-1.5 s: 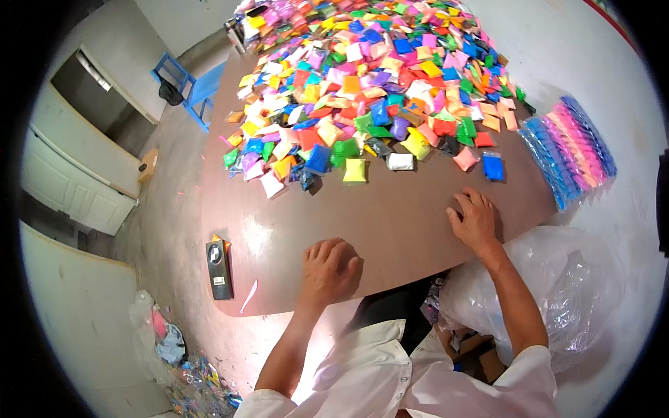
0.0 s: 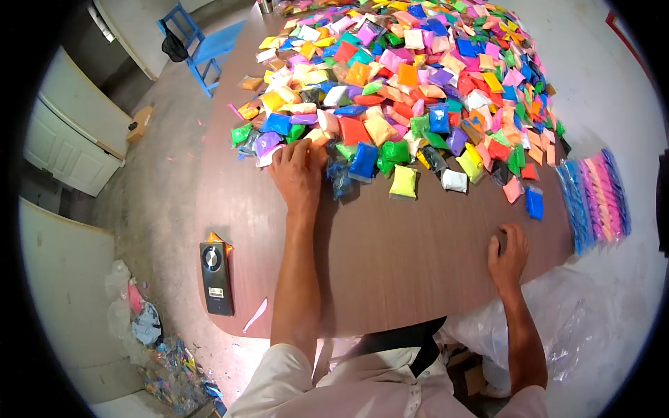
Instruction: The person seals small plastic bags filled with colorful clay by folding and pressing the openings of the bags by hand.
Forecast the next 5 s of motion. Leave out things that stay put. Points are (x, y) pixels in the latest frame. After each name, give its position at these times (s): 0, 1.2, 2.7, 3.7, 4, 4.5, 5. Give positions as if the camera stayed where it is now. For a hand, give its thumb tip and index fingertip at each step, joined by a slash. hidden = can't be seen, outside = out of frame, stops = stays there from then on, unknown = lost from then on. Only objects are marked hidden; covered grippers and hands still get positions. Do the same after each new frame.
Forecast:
small bag of peach-colored clay: (317, 137) (460, 235) (459, 235) (459, 238) (460, 242) stops
left hand: (315, 149)/(307, 140) (448, 225)/(439, 235) (461, 245)/(453, 235) (453, 243)/(451, 234) (454, 239)/(452, 234) (452, 224)/(446, 228) (448, 212)/(443, 230)
right hand: (497, 242)/(504, 230) (468, 243)/(471, 232) (465, 243)/(467, 239) (464, 244)/(467, 235) (465, 242)/(467, 236) (468, 244)/(468, 240) (472, 240)/(470, 240)

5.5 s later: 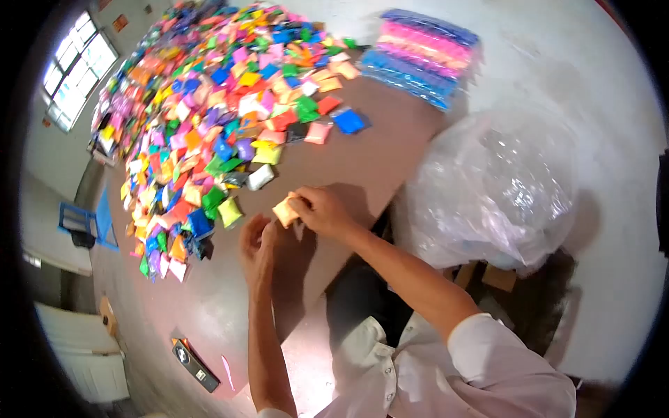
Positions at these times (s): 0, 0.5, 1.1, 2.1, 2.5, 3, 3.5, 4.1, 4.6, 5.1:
small bag of peach-colored clay: (285, 212) (345, 295) (409, 301) (424, 302) (415, 293) (425, 285) (435, 281) (441, 281) (420, 294) (424, 311)
left hand: (268, 227)/(261, 215) (363, 292)/(361, 289) (411, 313)/(412, 301) (427, 316)/(420, 293) (426, 303)/(427, 301) (422, 298)/(427, 301) (411, 306)/(419, 307) (418, 315)/(426, 318) (425, 294)/(424, 300) (418, 292)/(419, 290)
right hand: (292, 200)/(296, 200) (363, 284)/(356, 282) (421, 280)/(413, 288) (431, 275)/(422, 286) (426, 280)/(420, 285) (436, 274)/(430, 279) (445, 264)/(438, 270) (451, 260)/(444, 267) (428, 286)/(421, 287) (427, 293)/(421, 289)

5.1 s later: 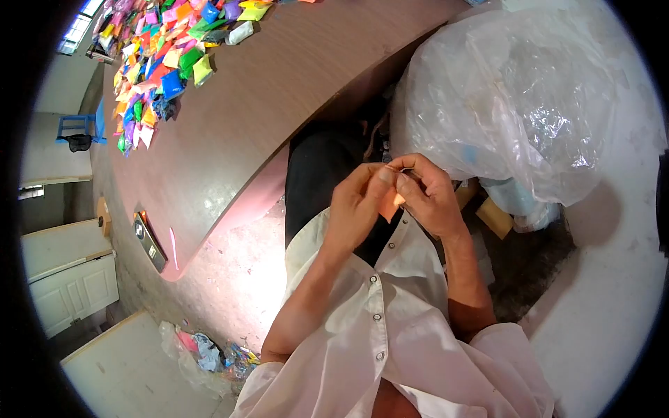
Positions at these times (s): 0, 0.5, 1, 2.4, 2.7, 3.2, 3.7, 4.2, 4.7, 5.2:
small bag of peach-colored clay: (390, 201) (383, 192) (381, 194) (399, 198) (422, 212) (450, 204) (434, 209) (367, 236) (338, 256) (334, 238)
left hand: (385, 169)/(391, 172) (374, 169)/(381, 173) (374, 175)/(380, 179) (409, 213)/(401, 210) (428, 223)/(418, 220) (461, 221)/(446, 219) (435, 210)/(425, 207) (360, 224)/(357, 226) (318, 245)/(328, 247) (332, 242)/(331, 235)
right hand: (398, 174)/(393, 170) (395, 180)/(393, 183) (384, 183)/(385, 181) (417, 186)/(405, 185) (443, 202)/(420, 201) (463, 197)/(446, 193) (449, 199)/(439, 196) (370, 212)/(364, 216) (340, 231)/(338, 235) (340, 218)/(334, 225)

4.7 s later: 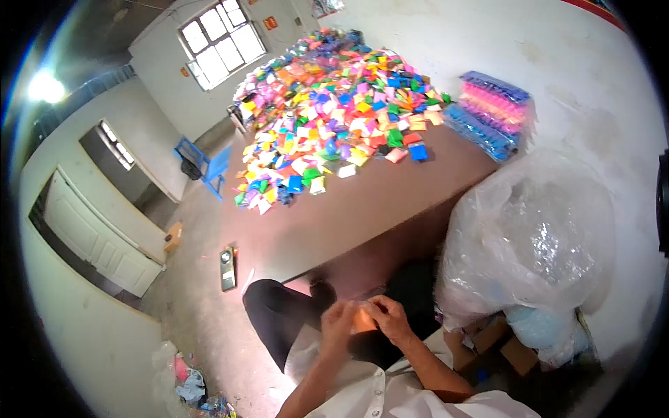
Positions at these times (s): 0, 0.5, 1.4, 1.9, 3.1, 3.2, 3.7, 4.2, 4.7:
small bag of peach-colored clay: (362, 319) (364, 311) (337, 315) (342, 309) (339, 321) (337, 321) (336, 329) stops
left hand: (352, 303)/(357, 309) (362, 310)/(363, 309) (336, 320)/(342, 322) (344, 318)/(349, 321) (337, 323)/(341, 321) (335, 323)/(340, 322) stops
right hand: (369, 304)/(367, 308) (372, 300)/(368, 305) (340, 307)/(338, 311) (348, 303)/(344, 303) (343, 312)/(339, 315) (343, 312)/(338, 314) (337, 319)/(336, 323) stops

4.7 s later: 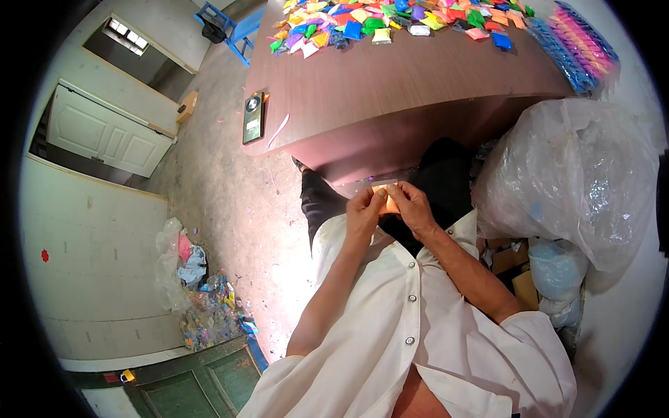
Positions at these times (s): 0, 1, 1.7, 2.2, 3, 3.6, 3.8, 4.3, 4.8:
small bag of peach-colored clay: (388, 200) (392, 189) (384, 186) (385, 191) (388, 205) (386, 209) (383, 205) (385, 202) (384, 198)

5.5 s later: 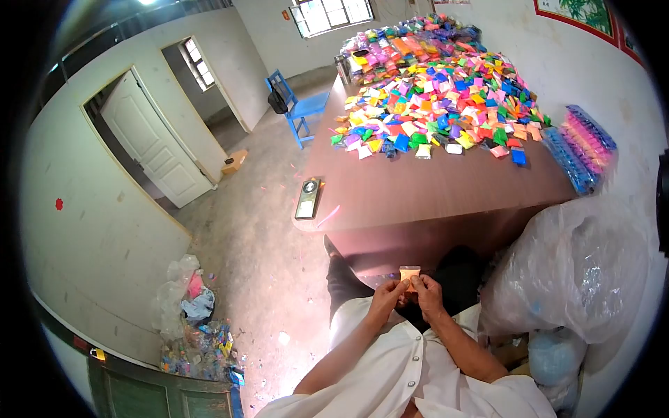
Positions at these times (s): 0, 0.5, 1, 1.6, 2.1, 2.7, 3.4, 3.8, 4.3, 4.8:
small bag of peach-colored clay: (409, 278) (410, 277) (409, 278) (402, 285) (396, 289) (402, 287) (398, 282) (403, 276) stops
left hand: (406, 282)/(408, 286) (405, 280)/(407, 288) (404, 281)/(406, 287) (397, 278)/(400, 285) (390, 277)/(394, 281) (401, 279)/(403, 285) (396, 277)/(400, 284) stops
right hand: (414, 276)/(411, 283) (413, 276)/(411, 284) (414, 275)/(410, 281) (408, 278)/(403, 283) (401, 277)/(398, 280) (410, 274)/(407, 281) (404, 276)/(400, 284) (410, 274)/(406, 275) stops

